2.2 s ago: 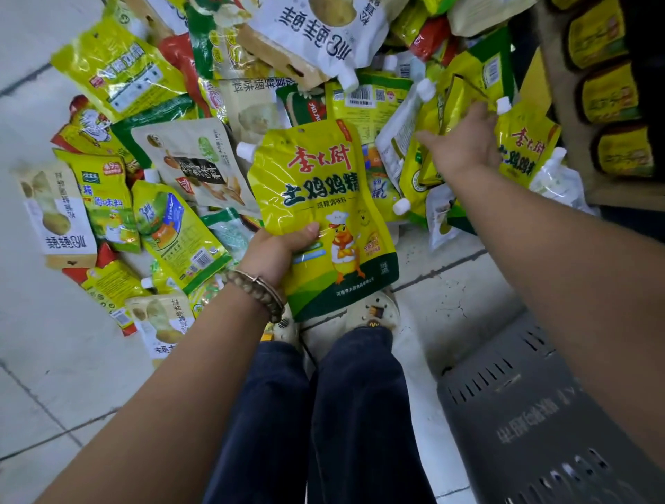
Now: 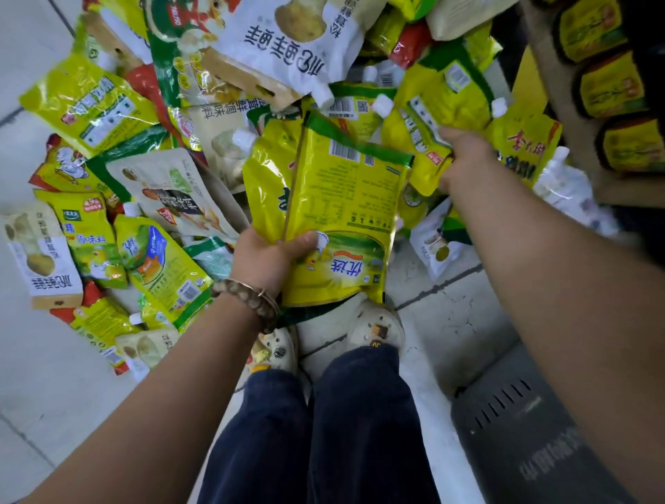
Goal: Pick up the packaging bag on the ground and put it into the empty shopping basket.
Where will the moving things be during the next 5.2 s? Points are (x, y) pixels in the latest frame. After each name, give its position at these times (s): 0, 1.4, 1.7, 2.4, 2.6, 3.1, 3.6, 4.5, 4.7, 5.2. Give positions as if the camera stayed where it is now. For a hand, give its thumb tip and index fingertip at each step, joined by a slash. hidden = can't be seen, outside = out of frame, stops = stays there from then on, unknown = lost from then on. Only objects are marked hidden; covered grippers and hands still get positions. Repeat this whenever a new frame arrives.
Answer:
yellow chicken essence pouch with cartoon chef: (272, 187) outside (559, 431) (547, 405) (573, 432) hidden hidden hidden hidden hidden
yellow pouch with green edge and blue lettering: (343, 213) outside (563, 484) (548, 454) (568, 470) (568, 470) hidden hidden hidden hidden
yellow spouted pouch with green base and barcode: (439, 112) outside (596, 492) (588, 455) (584, 449) (584, 449) hidden hidden hidden hidden
beige mushroom seasoning pouch with black label: (179, 200) (179, 200) (179, 200) (179, 200) (179, 200) (179, 200) (179, 200) (228, 194) (230, 238) (221, 313)
left hand: (330, 239)/(310, 220) outside (531, 473)/(500, 448) (505, 460)/(551, 415) (543, 491)/(560, 434) outside outside/(196, 406) (175, 283)/(198, 279) (177, 295)/(193, 278) (194, 352)/(175, 346)
right hand: (431, 130)/(423, 129) outside outside (541, 491)/(587, 448) outside/(611, 469) outside (387, 491)/(440, 396) (248, 225)/(258, 201) (242, 283)/(252, 255) (286, 240)/(254, 201)

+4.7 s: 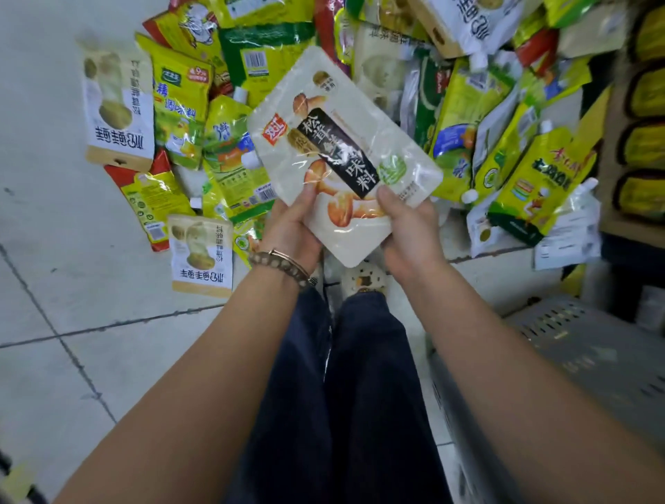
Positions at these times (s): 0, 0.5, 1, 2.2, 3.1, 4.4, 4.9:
beige mushroom seasoning pouch with black label: (343, 156) (285, 223) (272, 213) (298, 252) (318, 243) hidden (514, 370)
beige mushroom seasoning pouch with black label: (393, 198) (393, 198) (393, 198) (302, 236) (325, 225) hidden (521, 370)
green and white MSG pouch: hidden (354, 160) (354, 160) (359, 161) (549, 205) hidden (590, 452)
left hand: (322, 185)/(319, 178) (281, 244)/(259, 235) (265, 238)/(252, 226) (282, 260)/(267, 244) (312, 285)/(301, 267) unknown
right hand: (373, 194)/(382, 175) (387, 175)/(373, 131) (384, 180)/(384, 169) (363, 176)/(328, 164) (573, 234)/(599, 226) unknown

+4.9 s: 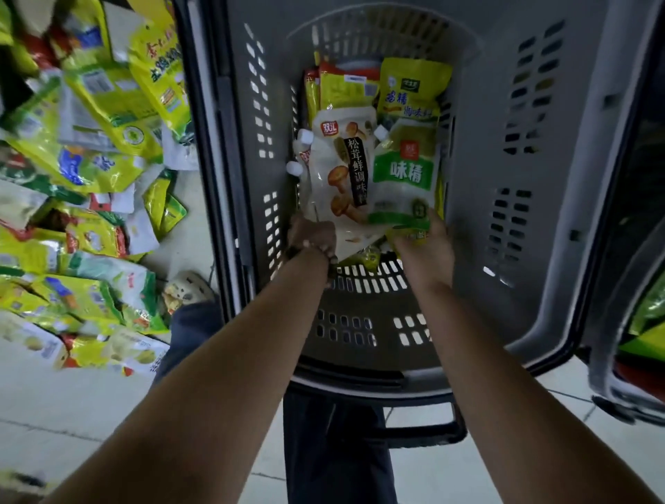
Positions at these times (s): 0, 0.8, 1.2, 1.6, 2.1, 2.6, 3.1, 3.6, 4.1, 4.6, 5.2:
white matsutake packet with red tab: (81, 125) (81, 125) (81, 125) (66, 108) (21, 140) (77, 168) (40, 171) outside (28, 171) (24, 166) (28, 139)
yellow and green chicken essence pouch with dish picture: (116, 109) (116, 109) (116, 109) (116, 109) (116, 109) (116, 109) (116, 97) (69, 151) (91, 176) (85, 179) (69, 164)
white matsutake packet with red tab: (179, 153) (179, 153) (179, 153) (179, 153) (179, 153) (179, 153) (179, 153) (202, 154) (222, 154) (198, 161) (95, 145)
left hand: (326, 222)/(310, 212) (10, 311)/outside (27, 271)/(20, 250) (50, 197)/(47, 182) (9, 152)/outside (83, 177)/(83, 176) (51, 179)/(46, 178) outside/(57, 154) (84, 176)/(75, 173) (78, 179)/(70, 179) (60, 145)/(73, 149)
right hand: (390, 227)/(420, 203) (35, 274)/(35, 230) (55, 202)/(73, 177) (86, 128)/(96, 119) (21, 98)/outside (65, 86)/(73, 78) (116, 96)/(124, 91) (78, 147)/(90, 138) (211, 149)/(244, 140) (192, 169)/(202, 158) (108, 166)/(111, 143)

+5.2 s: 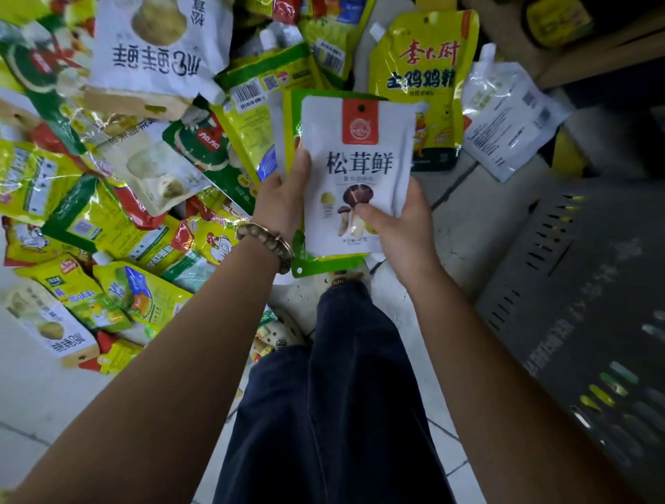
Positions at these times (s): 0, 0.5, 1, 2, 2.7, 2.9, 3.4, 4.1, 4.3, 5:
yellow and green chicken essence pouch with dish picture: (301, 182) (319, 240) (315, 240) hidden (649, 350) (585, 335) (656, 388) stops
white matsutake packet with red tab: (355, 177) (321, 160) (312, 159) outside (627, 380) (587, 361) (658, 397) stops
yellow chicken essence pouch with cartoon chef: (424, 85) (421, 90) (433, 94) outside (626, 365) (643, 370) (654, 389) stops
green and white MSG pouch: (509, 116) (509, 116) (509, 116) (509, 116) (509, 116) (509, 116) (509, 116) (509, 116) (502, 107) (394, 187)
left hand: (310, 157)/(319, 166) (322, 162)/(309, 150) (314, 159)/(301, 145) outside unknown
right hand: (355, 207)/(375, 181) (427, 89)/(469, 92) (425, 106)/(460, 100) outside (632, 380)/(645, 371) (642, 384)/(650, 378) outside (475, 172)/(491, 145) (468, 153)/(495, 115) (415, 189)/(404, 167)

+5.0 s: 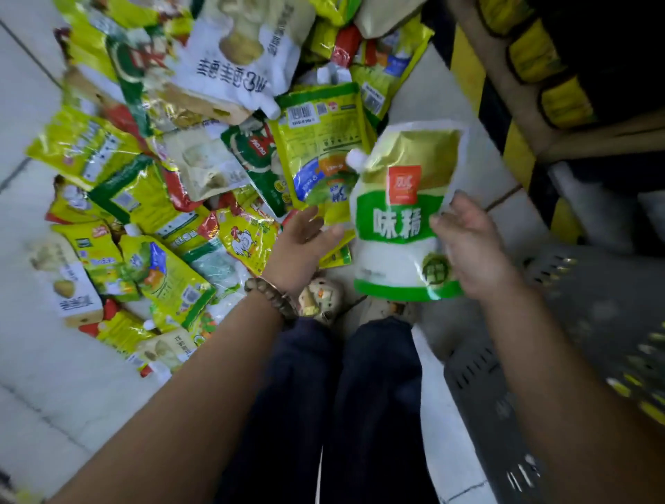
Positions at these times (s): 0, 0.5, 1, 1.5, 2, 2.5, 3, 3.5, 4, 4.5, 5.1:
green and white MSG pouch: (407, 213) (272, 254) (252, 245) (331, 398) hidden outside outside outside outside hidden hidden
yellow spouted pouch with blue and orange graphic: (322, 154) (322, 154) (341, 159) outside outside outside outside outside outside hidden hidden
yellow and dark green chicken essence pouch with mascot: (260, 161) (260, 161) (260, 161) (260, 161) (260, 161) (260, 161) (260, 161) (260, 161) (260, 161) (260, 161) (304, 139)
left hand: (339, 227)/(323, 206) (271, 247)/(266, 237) (249, 242)/(246, 232) (307, 334)/(291, 303) outside outside (629, 364)/(637, 323) (654, 374)/(646, 323) outside (218, 281)/(176, 216) (254, 236)/(228, 206)
right hand: (425, 218)/(419, 198) (335, 167)/(374, 157) (338, 167)/(355, 149) (618, 340)/outside outside outside (632, 379)/outside (656, 382)/outside outside (363, 258)/(381, 213) (308, 137)/(305, 164)

